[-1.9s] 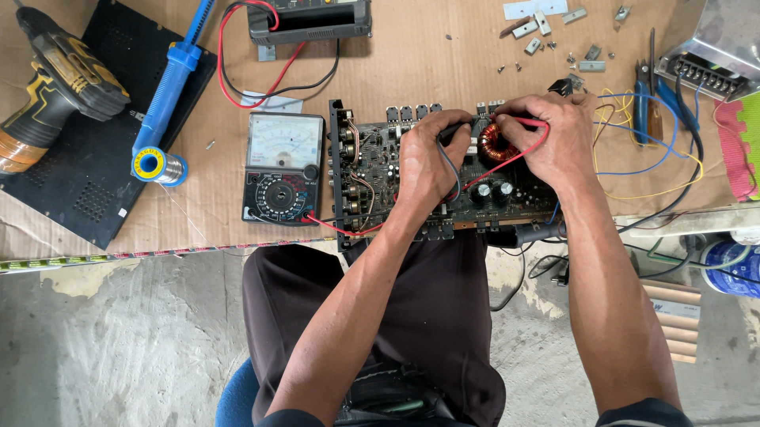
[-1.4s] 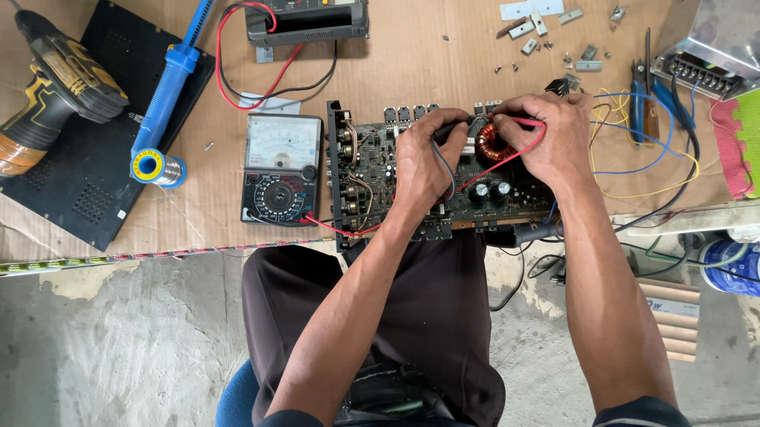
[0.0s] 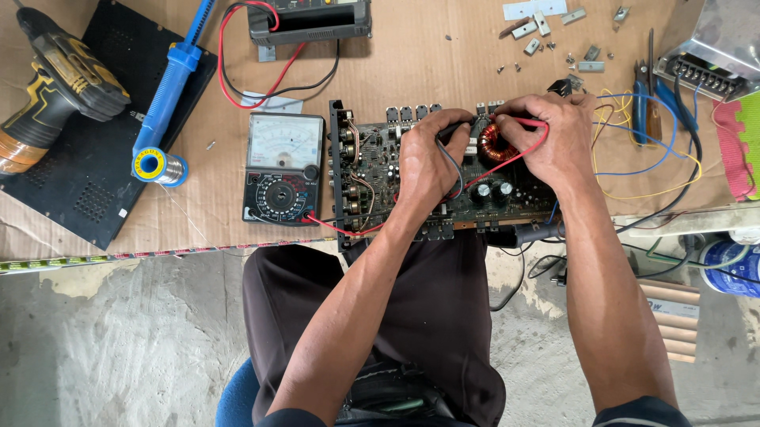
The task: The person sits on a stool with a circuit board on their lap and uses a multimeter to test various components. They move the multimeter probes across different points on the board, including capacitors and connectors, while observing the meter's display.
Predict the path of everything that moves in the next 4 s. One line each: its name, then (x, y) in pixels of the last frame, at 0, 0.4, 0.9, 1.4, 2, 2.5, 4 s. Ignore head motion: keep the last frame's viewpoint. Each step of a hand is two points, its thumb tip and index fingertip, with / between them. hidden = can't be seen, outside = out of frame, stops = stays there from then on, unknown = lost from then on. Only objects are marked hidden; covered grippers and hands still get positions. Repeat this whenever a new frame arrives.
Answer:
left hand: (464, 126)/(470, 115) (463, 125)/(469, 115) (464, 126)/(470, 116) (472, 128)/(476, 116) (478, 129)/(482, 115) stops
right hand: (490, 118)/(495, 109) (490, 118)/(497, 108) (490, 118)/(496, 111) (505, 113)/(508, 104) stops

